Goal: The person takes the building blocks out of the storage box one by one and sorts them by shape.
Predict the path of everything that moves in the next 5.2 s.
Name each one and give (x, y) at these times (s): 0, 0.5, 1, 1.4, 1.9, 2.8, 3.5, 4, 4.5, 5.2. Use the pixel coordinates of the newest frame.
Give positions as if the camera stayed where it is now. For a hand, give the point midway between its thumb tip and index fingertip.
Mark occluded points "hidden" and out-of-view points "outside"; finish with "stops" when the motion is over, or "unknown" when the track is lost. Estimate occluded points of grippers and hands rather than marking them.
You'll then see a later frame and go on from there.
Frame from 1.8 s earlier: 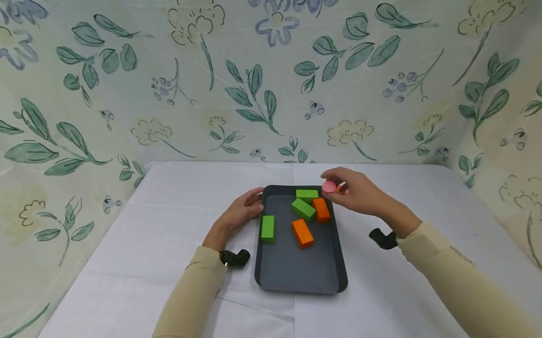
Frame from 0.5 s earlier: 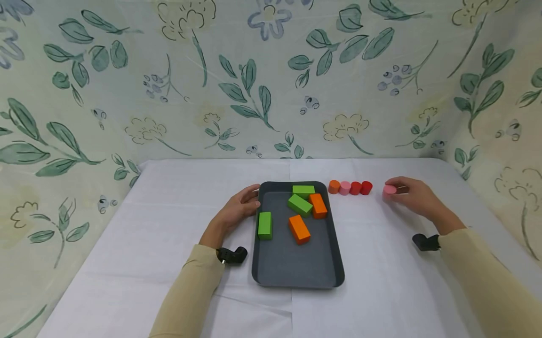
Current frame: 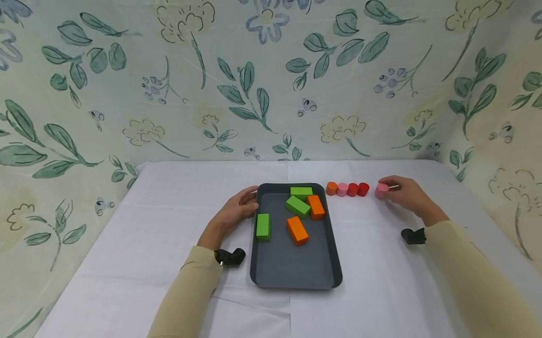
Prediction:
green rectangular block: (263, 226) (263, 226) (263, 226) (263, 226) (263, 226) (263, 226) (264, 227) (290, 207) (354, 208) (344, 210)
right hand: (383, 189) (381, 187) (377, 187) (376, 187) (378, 184) (293, 214) (266, 227) (295, 206) (357, 207) (348, 210)

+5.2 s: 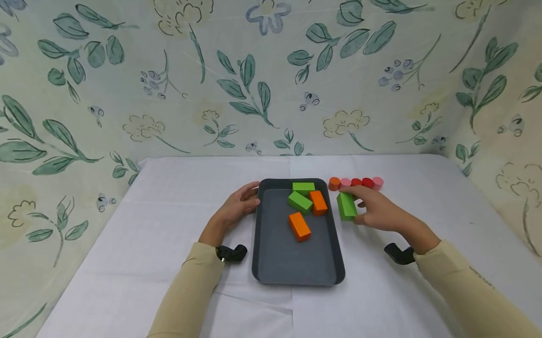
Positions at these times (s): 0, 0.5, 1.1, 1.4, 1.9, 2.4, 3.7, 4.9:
orange rectangular block: (300, 226) (300, 226) (300, 226) (300, 226) (300, 226) (300, 226) (300, 226) (317, 213)
right hand: (351, 206) (347, 208) (347, 206) (345, 206) (345, 206) (344, 207) (305, 215) (317, 213)

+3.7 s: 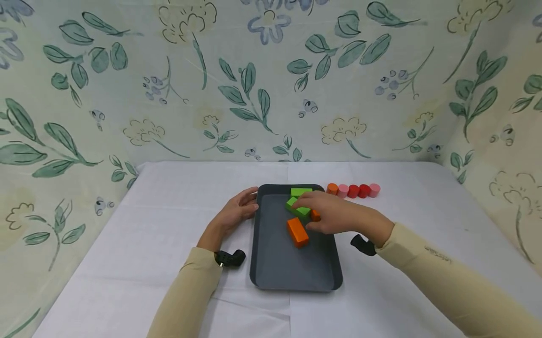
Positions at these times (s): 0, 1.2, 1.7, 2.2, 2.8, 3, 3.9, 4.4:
orange rectangular block: (297, 232) (316, 217) (352, 210) (376, 211) (365, 213) (362, 212) (353, 212) (351, 212)
right hand: (304, 219) (315, 217) (352, 211) (373, 214) (366, 214) (363, 212) (352, 213) (351, 213)

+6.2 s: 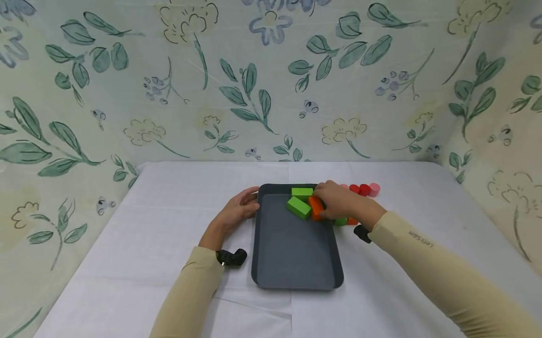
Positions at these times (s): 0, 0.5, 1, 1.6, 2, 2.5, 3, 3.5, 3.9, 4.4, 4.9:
orange rectangular block: (316, 207) (314, 205) (314, 202) (319, 202) (348, 198) (378, 193) (378, 202) (373, 210) (370, 212) (368, 208) (364, 206)
right hand: (319, 208) (318, 206) (316, 203) (321, 203) (351, 198) (380, 195) (379, 203) (376, 210) (373, 213) (370, 209) (365, 208)

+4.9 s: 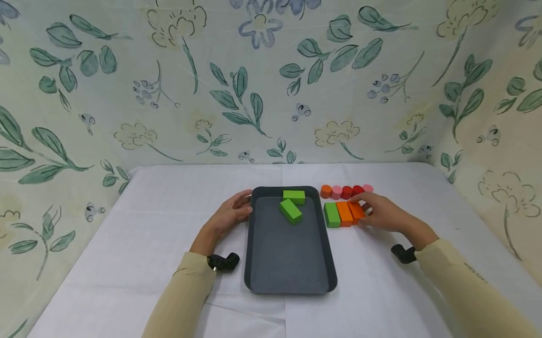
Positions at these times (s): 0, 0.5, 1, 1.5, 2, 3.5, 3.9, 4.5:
green rectangular block: (290, 210) (290, 210) (290, 210) (290, 210) (290, 210) (288, 216) (303, 206) (356, 189)
right hand: (359, 213) (359, 215) (357, 212) (342, 203) (310, 208) (288, 216) (303, 206) (358, 191)

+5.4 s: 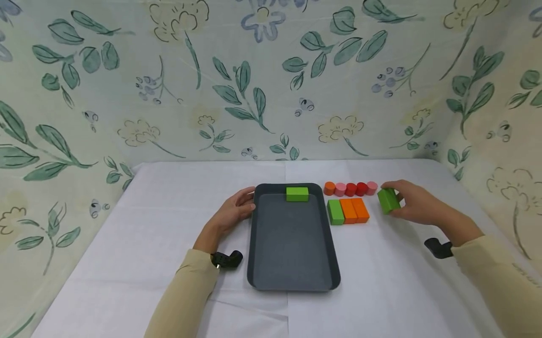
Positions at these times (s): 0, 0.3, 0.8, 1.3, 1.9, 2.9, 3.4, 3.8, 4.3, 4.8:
green rectangular block: (388, 200) (383, 207) (377, 210) (373, 209) stops
green rectangular block: (297, 193) (297, 193) (297, 193) (297, 193) (297, 193) (293, 194) (292, 195) (292, 202) stops
right hand: (390, 202) (383, 207) (376, 211) (371, 210) (371, 205) (299, 203) (298, 201) (295, 204) stops

